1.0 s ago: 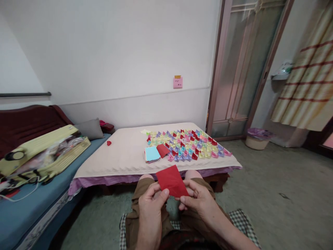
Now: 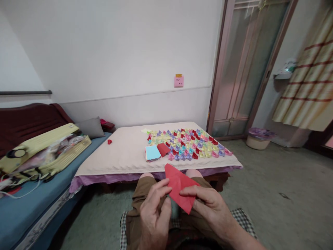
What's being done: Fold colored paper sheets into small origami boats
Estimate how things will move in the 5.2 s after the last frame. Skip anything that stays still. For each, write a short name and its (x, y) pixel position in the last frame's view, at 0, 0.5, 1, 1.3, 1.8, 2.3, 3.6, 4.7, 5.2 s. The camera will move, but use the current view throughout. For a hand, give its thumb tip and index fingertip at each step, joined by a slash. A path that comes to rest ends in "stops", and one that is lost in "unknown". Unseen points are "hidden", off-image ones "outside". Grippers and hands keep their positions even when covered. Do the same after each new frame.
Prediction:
left hand: (167, 197)/(173, 190) (172, 193)/(174, 192) (175, 194)/(177, 193) (177, 196)/(177, 193) (177, 195)/(177, 193) (175, 194)/(175, 192) (171, 190)/(171, 192) (171, 190)/(164, 184) (172, 190)/(168, 186)
right hand: (186, 198)/(179, 195) (182, 194)/(183, 198) (181, 188)/(190, 193) (181, 187)/(191, 194) (179, 187)/(189, 190) (179, 188)/(185, 176) (185, 189)/(185, 189) (184, 189)/(187, 179) (184, 190)/(186, 181)

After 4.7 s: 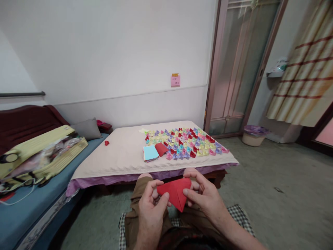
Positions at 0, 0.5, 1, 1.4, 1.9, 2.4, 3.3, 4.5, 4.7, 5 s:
left hand: (169, 191)/(162, 185) (170, 190)/(166, 186) (167, 191)/(168, 187) (163, 193)/(167, 198) (163, 197)/(169, 203) (170, 197)/(165, 186) (174, 193)/(169, 187) (170, 191)/(161, 182) (168, 188)/(157, 179) (162, 184)/(153, 177)
right hand: (182, 188)/(185, 178) (182, 189)/(183, 181) (182, 189)/(183, 187) (187, 190)/(185, 191) (189, 191)/(188, 195) (184, 187)/(192, 193) (182, 189)/(185, 179) (181, 190)/(183, 180) (182, 188)/(186, 180) (182, 190)/(183, 183)

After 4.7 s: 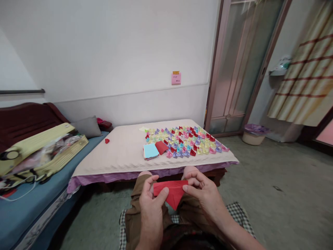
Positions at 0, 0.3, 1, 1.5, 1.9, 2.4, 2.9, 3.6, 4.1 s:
red paper sheet: (172, 192) (170, 190) (178, 207) (179, 204) (175, 198) (175, 197) (174, 195) (173, 201) (173, 208)
left hand: (168, 186)/(157, 177) (162, 182)/(154, 175) (170, 187)/(161, 175) (173, 189)/(163, 178) (167, 190)/(167, 188) (167, 189)/(168, 187) (166, 189)/(167, 188) (167, 190)/(166, 193) (169, 187)/(168, 195)
right hand: (182, 185)/(186, 178) (182, 188)/(184, 180) (176, 203)/(183, 207) (176, 198)/(184, 203) (173, 195)/(182, 204) (172, 193)/(178, 203) (171, 194)/(176, 205) (171, 199)/(178, 206) (171, 204)/(180, 209)

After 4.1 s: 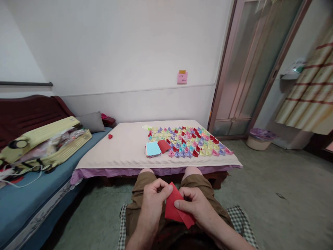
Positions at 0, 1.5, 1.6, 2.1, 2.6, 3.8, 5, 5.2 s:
red paper sheet: (176, 206) (171, 187) (170, 187) (171, 187) (168, 186) (172, 189) stops
left hand: (172, 185)/(170, 193) (171, 182)/(172, 183) (171, 182)/(173, 182) (171, 183)/(174, 183) (169, 182)/(170, 181) (173, 186)/(174, 187) (176, 188)/(175, 190) (177, 187)/(175, 190)
right hand: (174, 202)/(182, 207) (184, 193)/(179, 192) (184, 194)/(180, 192) (183, 197)/(180, 192) (186, 193)/(181, 186) (191, 197)/(186, 197) (189, 199)/(183, 199) (188, 199)/(184, 203)

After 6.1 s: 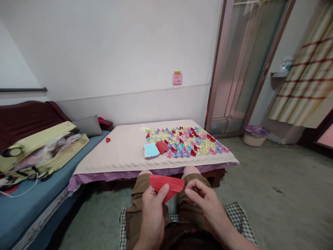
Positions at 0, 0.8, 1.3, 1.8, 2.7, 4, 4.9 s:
red paper sheet: (168, 186) (167, 186) (172, 184) (176, 195) (175, 190) stops
left hand: (169, 183)/(169, 182) (168, 183)/(167, 181) (172, 186)/(173, 180) (180, 194)/(174, 181) (179, 194)/(175, 187) (177, 192)/(174, 184) (175, 192)/(173, 184)
right hand: (185, 188)/(188, 194) (184, 192)/(182, 179) (178, 185)/(175, 186) (182, 188)/(179, 183) (184, 189)/(181, 183) (180, 185)/(181, 185) (176, 187)/(177, 183)

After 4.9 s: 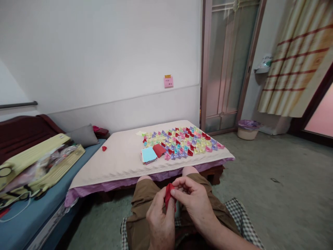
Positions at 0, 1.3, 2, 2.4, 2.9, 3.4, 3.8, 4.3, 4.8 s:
left hand: (171, 196)/(170, 188) (171, 196)/(170, 187) (171, 196)/(170, 187) (174, 196)/(173, 188) (174, 198)/(169, 184) (162, 188)/(152, 176) (161, 191)/(164, 193) (163, 191)/(163, 187) (162, 190)/(164, 194)
right hand: (171, 190)/(172, 187) (171, 188)/(170, 187) (172, 187)/(172, 191) (176, 184)/(176, 190) (179, 185)/(180, 178) (182, 180)/(182, 176) (181, 184)/(178, 184) (181, 186)/(179, 183) (182, 184)/(185, 190)

